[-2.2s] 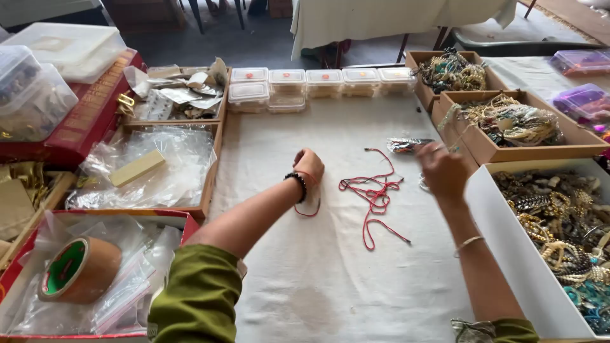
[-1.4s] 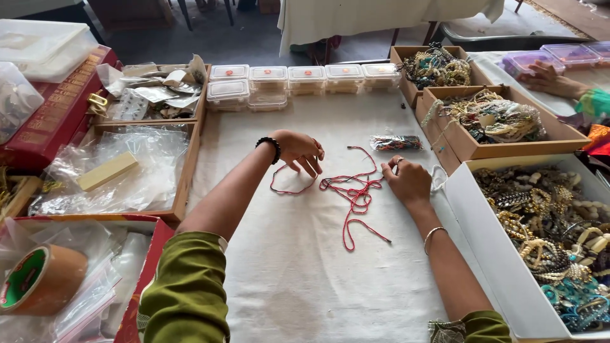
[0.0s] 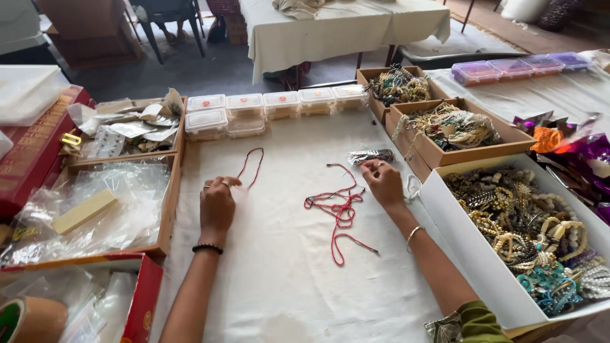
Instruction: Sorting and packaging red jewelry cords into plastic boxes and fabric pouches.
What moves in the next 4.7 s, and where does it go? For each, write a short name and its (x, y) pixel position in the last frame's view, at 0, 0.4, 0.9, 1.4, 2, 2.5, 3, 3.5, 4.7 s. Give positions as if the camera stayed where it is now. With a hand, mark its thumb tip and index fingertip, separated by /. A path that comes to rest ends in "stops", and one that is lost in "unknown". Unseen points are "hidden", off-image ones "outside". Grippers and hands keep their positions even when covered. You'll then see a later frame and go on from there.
red jewelry cord: (335, 191) (329, 195) (318, 180) (327, 170) (293, 202) (303, 202) stops
left hand: (229, 188)/(239, 185) (245, 195)/(255, 197) (287, 214)/(296, 208) (255, 204)/(258, 201) (252, 198)/(263, 188) (273, 211)/(279, 209) (280, 219)/(283, 213) stops
right hand: (363, 166)/(364, 165) (327, 164)/(330, 163) (367, 120)/(361, 123) (436, 107)/(440, 114) (324, 186)/(317, 179) (292, 221)/(293, 216) stops

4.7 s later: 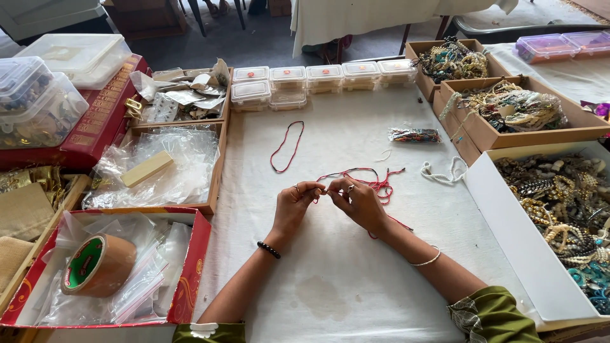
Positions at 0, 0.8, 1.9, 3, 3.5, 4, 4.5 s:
left hand: (319, 192)/(324, 187) (324, 194)/(326, 188) (326, 193)/(327, 191) (326, 190)/(327, 186) (322, 189)/(326, 194) (324, 190)/(325, 195) (324, 190)/(327, 203)

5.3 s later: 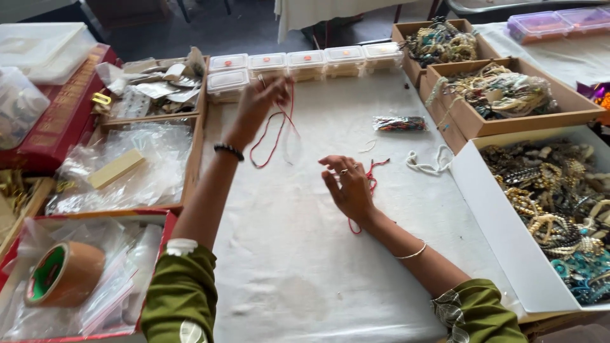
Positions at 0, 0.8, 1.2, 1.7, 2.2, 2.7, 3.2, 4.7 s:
red jewelry cord: (289, 112) (267, 145) stops
red jewelry cord: (368, 195) (368, 195) (361, 204) (350, 178) (315, 168) (309, 186) (307, 184) (309, 194)
left hand: (281, 80)/(292, 80) (266, 174)/(264, 159) (254, 161)/(244, 163) (333, 192)/(340, 199) (261, 191)/(270, 180) (255, 217)/(273, 212) (288, 208)/(290, 207) (292, 210)/(284, 197)
right hand: (324, 172)/(322, 164) (378, 143)/(374, 147) (380, 164)/(370, 159) (375, 140)/(370, 132) (408, 137)/(410, 130) (382, 148)/(379, 147) (298, 218)/(296, 210) (302, 207)/(300, 196)

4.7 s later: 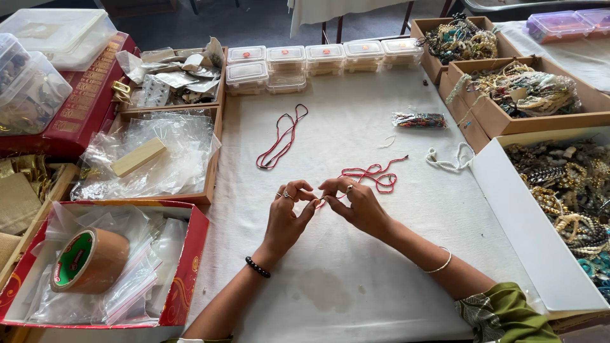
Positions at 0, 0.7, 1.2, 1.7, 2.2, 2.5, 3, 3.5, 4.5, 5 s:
red jewelry cord: (336, 185) (333, 183) (335, 180) (334, 181) (337, 181) (335, 180) (335, 179) (330, 142) (280, 146) (280, 146)
left hand: (318, 201)/(310, 188) (317, 203)/(309, 190) (319, 206)/(315, 194) (321, 205)/(326, 195) (318, 200)/(318, 200) (320, 204)/(318, 200) (320, 203)/(317, 199) (292, 181)/(286, 171) (265, 178)/(266, 169) (294, 191)/(296, 185)
right hand: (328, 198)/(326, 187) (327, 204)/(325, 196) (325, 202)/(329, 200) (326, 194)/(331, 206) (325, 198)/(330, 199) (326, 196)/(329, 201) (326, 195)/(328, 201) (322, 99)/(317, 117) (302, 145)/(301, 144) (401, 168)/(397, 158)

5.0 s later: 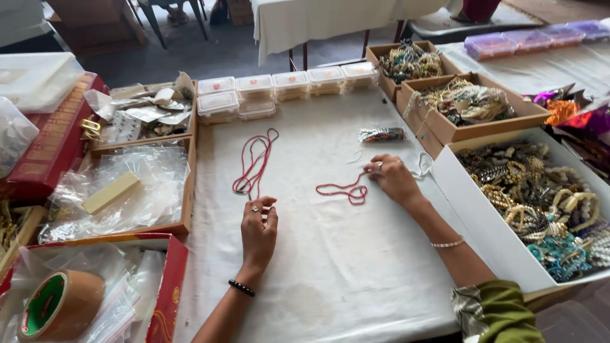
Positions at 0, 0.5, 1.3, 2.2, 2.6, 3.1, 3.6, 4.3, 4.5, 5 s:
red jewelry cord: (346, 190) (352, 176) (317, 206) (339, 181) (339, 182) (336, 181) stops
left hand: (273, 207)/(274, 201) (368, 189)/(356, 187) (302, 202)/(304, 197) (300, 212)/(305, 201) (308, 214)/(308, 210) (312, 216)/(312, 211) stops
right hand: (370, 176)/(365, 167) (377, 160)/(373, 159) (328, 205)/(324, 200) (373, 165)/(370, 158) (326, 208)/(322, 205) (323, 210)/(320, 209) (321, 211)/(319, 208) (317, 206)/(327, 215) (318, 206)/(321, 211) (316, 209)/(321, 212)

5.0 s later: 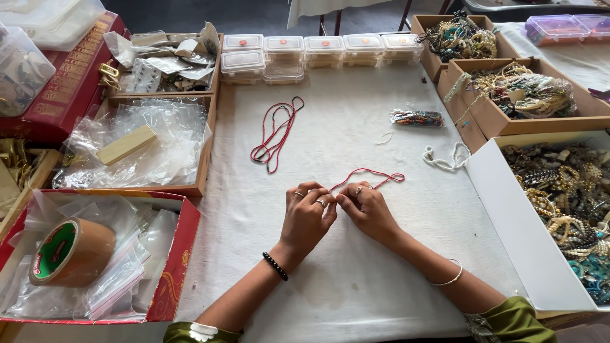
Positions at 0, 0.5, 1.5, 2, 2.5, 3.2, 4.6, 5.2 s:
red jewelry cord: (271, 133) (271, 133) (271, 133) (275, 138) (282, 143) (261, 160) (297, 152) (294, 179)
red jewelry cord: (281, 129) (281, 129) (281, 129) (276, 141) (285, 147) (264, 163) (300, 155) (299, 182)
red jewelry cord: (274, 139) (274, 139) (274, 139) (274, 139) (274, 139) (283, 133) (341, 102) (336, 55)
red jewelry cord: (367, 172) (363, 168) (361, 153) (350, 165) (286, 146) (265, 166) (303, 158) (296, 185)
left hand: (335, 204)/(332, 200) (330, 200)/(328, 195) (262, 161)/(256, 155) (265, 117)/(272, 125) (266, 114)/(274, 119) (228, 111)/(248, 115) (309, 105)/(317, 105) (305, 150)/(312, 150)
right hand: (339, 196)/(344, 200) (337, 192)/(341, 203) (360, 98)/(351, 105) (340, 109)/(331, 119) (280, 120)/(280, 110) (287, 150)/(286, 145) (352, 60)/(343, 57) (345, 41)/(337, 37)

